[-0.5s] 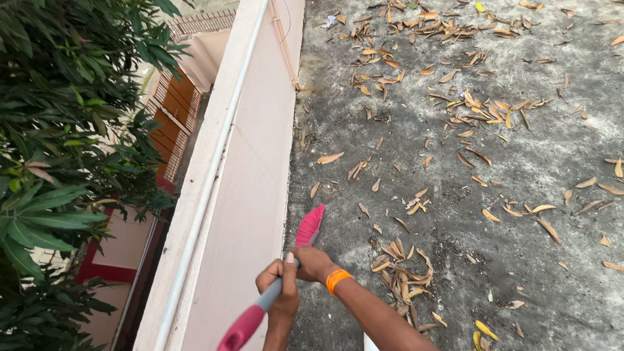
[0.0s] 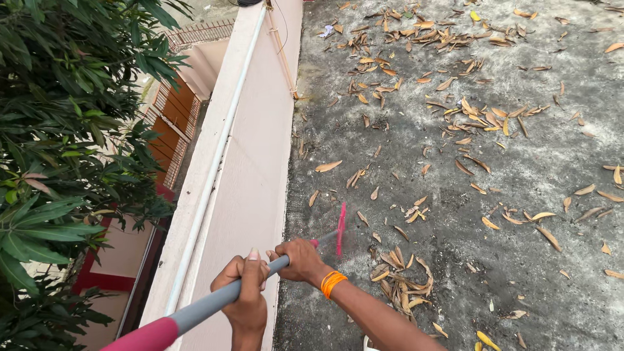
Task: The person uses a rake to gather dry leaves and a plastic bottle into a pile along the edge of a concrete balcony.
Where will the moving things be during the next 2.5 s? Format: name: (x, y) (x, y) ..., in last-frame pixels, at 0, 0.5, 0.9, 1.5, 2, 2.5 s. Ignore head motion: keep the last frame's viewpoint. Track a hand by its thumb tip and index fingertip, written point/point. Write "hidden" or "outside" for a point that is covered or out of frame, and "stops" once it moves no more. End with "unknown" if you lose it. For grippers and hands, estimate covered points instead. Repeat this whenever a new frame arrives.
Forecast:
pink and grey long-handled broom: (271, 267) (285, 268) (263, 239) (263, 227) (238, 198) (250, 160)
small dry brown leaf: (313, 198) (313, 198) (313, 198) (317, 174) (301, 143) hidden
left hand: (252, 255)/(252, 285) (286, 251)/(282, 277) (244, 223)/(246, 251) (249, 214)/(247, 233) (248, 169)/(235, 186) (225, 133)/(222, 152)
right hand: (268, 255)/(284, 264) (292, 267)/(297, 263) (263, 231)/(279, 242) (266, 224)/(280, 231) (240, 191)/(247, 189) (263, 160)/(273, 170)

